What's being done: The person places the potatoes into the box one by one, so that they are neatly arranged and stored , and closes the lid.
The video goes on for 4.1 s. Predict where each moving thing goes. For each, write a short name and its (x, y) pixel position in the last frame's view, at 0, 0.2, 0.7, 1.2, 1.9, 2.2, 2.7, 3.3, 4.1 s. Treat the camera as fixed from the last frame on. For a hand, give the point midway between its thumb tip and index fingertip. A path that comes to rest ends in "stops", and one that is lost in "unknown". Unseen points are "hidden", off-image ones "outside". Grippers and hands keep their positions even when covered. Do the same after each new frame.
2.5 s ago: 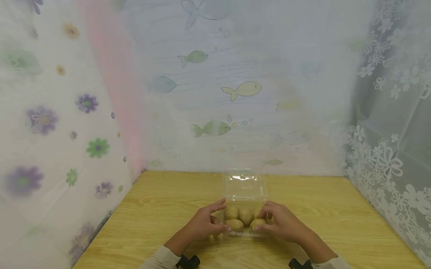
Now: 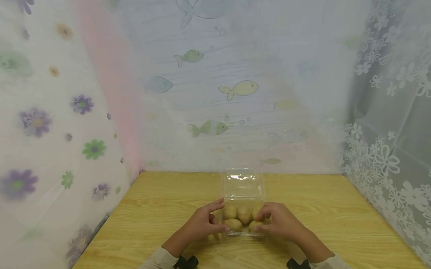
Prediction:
left hand: (226, 215) (225, 215) (224, 207) (221, 195) (216, 180) (215, 178) (217, 177) (217, 179) (215, 182)
right hand: (253, 227) (253, 227) (256, 216) (264, 193) (266, 179) (266, 178) (267, 176) (268, 176) (270, 180)

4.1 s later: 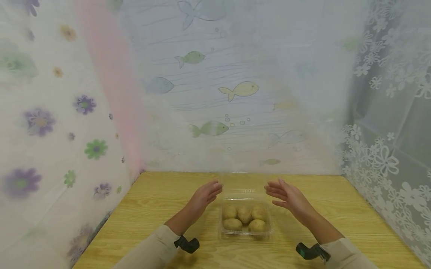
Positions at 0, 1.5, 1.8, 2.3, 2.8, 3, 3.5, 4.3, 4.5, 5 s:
left hand: (216, 182) (217, 198) (218, 201) (218, 206) (219, 211) (220, 214) (220, 226) (219, 231) stops
right hand: (270, 180) (268, 203) (268, 204) (268, 206) (268, 208) (268, 209) (268, 213) (269, 235) (267, 234) (265, 232)

